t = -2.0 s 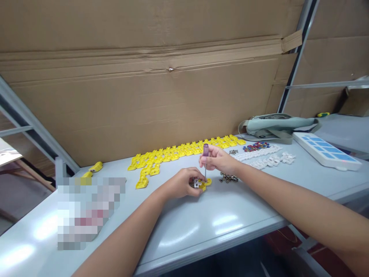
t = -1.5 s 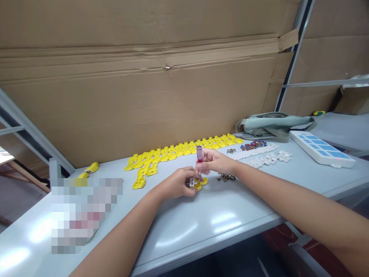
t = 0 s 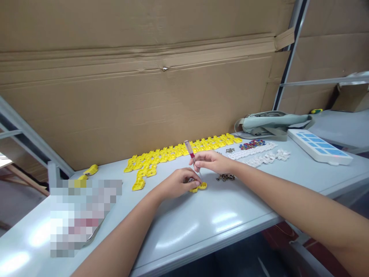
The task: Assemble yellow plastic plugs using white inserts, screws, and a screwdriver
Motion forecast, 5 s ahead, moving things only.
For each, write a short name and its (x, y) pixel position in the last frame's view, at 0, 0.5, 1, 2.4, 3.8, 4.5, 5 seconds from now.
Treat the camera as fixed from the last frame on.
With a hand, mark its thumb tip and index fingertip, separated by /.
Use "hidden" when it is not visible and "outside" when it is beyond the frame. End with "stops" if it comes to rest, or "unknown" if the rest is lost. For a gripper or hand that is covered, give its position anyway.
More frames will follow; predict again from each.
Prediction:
screwdriver with purple and red handle: (192, 156) (200, 152) (197, 163) (197, 155) (199, 159) (196, 159) (197, 161)
left hand: (200, 184)/(202, 187) (200, 180)/(200, 186) (197, 167)/(198, 176) (201, 194)/(200, 184) (201, 195)/(201, 184) (201, 194)/(202, 184) (197, 193)/(201, 184)
right hand: (196, 166)/(197, 171) (202, 164)/(200, 161) (198, 178)/(197, 170) (195, 156)/(193, 136) (196, 155)/(199, 152) (195, 152)/(197, 156) (194, 165)/(197, 162)

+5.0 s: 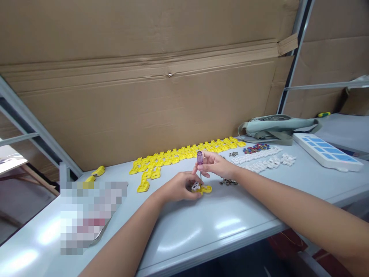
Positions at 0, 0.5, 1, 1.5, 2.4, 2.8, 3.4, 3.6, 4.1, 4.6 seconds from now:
screwdriver with purple and red handle: (200, 164) (198, 165) (196, 164) (196, 166) (196, 163) (197, 166) (218, 141) (222, 155) (220, 157) (200, 164)
yellow plastic plug body: (204, 189) (202, 190) (203, 191) (203, 191) (200, 186) (200, 186) (200, 186) (200, 186) (200, 186) (189, 182)
white plastic plug insert: (195, 187) (195, 186) (195, 187) (195, 184) (195, 185) (194, 185) (194, 185) (194, 185) (194, 185) (182, 180)
left hand: (200, 196)/(204, 187) (195, 195)/(205, 187) (198, 191)/(204, 187) (200, 187)/(203, 189) (199, 182)/(199, 183) (197, 174)/(197, 175) (202, 153)/(202, 162) (208, 160)/(207, 162) (202, 157)/(205, 159) (191, 190)/(191, 183)
right hand: (198, 169)/(200, 165) (195, 176)/(200, 173) (197, 173)/(193, 176) (197, 179)/(197, 174) (199, 176)/(200, 174) (199, 176)/(199, 173) (218, 147)/(212, 140) (226, 158)/(223, 158) (220, 163)/(218, 161) (207, 164)/(200, 165)

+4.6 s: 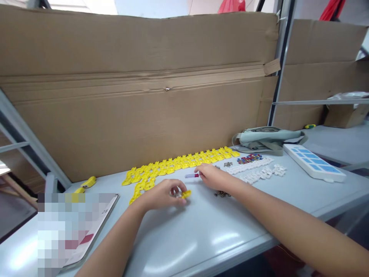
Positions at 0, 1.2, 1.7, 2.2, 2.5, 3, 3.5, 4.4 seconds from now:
screwdriver with purple and red handle: (196, 175) (206, 195) stops
yellow plastic plug body: (184, 195) (187, 186) (173, 195) (167, 195) (153, 197) (148, 199) stops
white plastic plug insert: (178, 192) (192, 178) (196, 175) (197, 176) (198, 175) (196, 176) (191, 182) (188, 177)
left hand: (186, 203)/(186, 195) (188, 172)/(187, 184) (180, 187)/(173, 196) (169, 202)/(172, 195) (150, 204)/(161, 195) (157, 187)/(164, 179) (194, 186)/(192, 180) (187, 179)/(185, 172)
right hand: (203, 175)/(196, 176) (190, 183)/(200, 182) (191, 180)/(202, 181) (193, 181)/(204, 182) (194, 181)/(205, 181) (193, 183)/(204, 182) (192, 187)/(198, 185) (192, 182)/(185, 174)

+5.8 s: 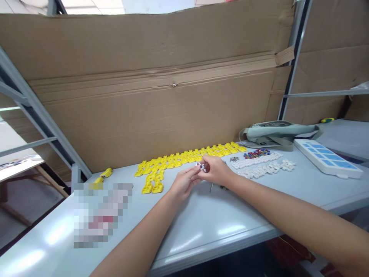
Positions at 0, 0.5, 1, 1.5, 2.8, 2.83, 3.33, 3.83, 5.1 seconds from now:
white plastic plug insert: (201, 165) (202, 168) (205, 170) (200, 168) (206, 177) (206, 176) (198, 167) (192, 166) hidden
left hand: (202, 167)/(203, 167) (205, 169)/(206, 173) (207, 172)/(208, 178) (201, 174)/(203, 169) (204, 182)/(206, 183) (204, 181)/(207, 181) (199, 172)/(198, 168) (196, 169)/(192, 165) (196, 169)/(195, 167)
right hand: (201, 172)/(202, 169) (202, 172)/(198, 172) (206, 174)/(201, 171) (204, 172)/(199, 167) (209, 182)/(207, 175) (209, 181)/(206, 174) (203, 167)/(203, 167) (204, 169)/(204, 170) (280, 146)/(291, 149)

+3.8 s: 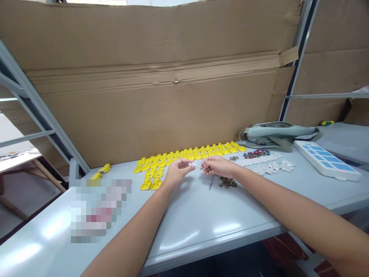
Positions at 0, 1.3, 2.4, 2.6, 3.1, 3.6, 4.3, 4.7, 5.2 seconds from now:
white plastic plug insert: (192, 164) hidden (197, 164) (197, 167) (195, 170) (195, 173) (193, 172) stops
left hand: (196, 167)/(192, 163) (195, 167)/(194, 165) (199, 168)/(200, 166) (199, 169)/(198, 170) (198, 169)/(199, 167) (198, 173)/(200, 172) (196, 172)/(197, 168) stops
right hand: (204, 167)/(204, 168) (280, 147)/(290, 150) (196, 170)/(196, 163) (197, 173)/(201, 168) (195, 171)/(193, 166) (199, 173)/(194, 172) (224, 170)/(222, 173) (234, 158)/(231, 156) (260, 149)/(260, 147)

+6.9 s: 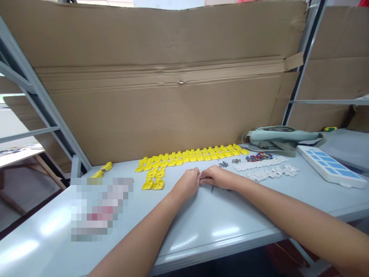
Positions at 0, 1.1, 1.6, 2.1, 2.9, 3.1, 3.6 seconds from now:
white plastic plug insert: (201, 178) (200, 184) (199, 182) (198, 182) (200, 171) (214, 160) (294, 163)
left hand: (199, 175)/(200, 181) (197, 178)/(194, 183) (199, 176)/(197, 182) (198, 177)/(197, 183) (202, 171)/(201, 173) (199, 167)/(200, 164) (191, 166)/(191, 164)
right hand: (202, 182)/(207, 186) (236, 183)/(239, 183) unknown

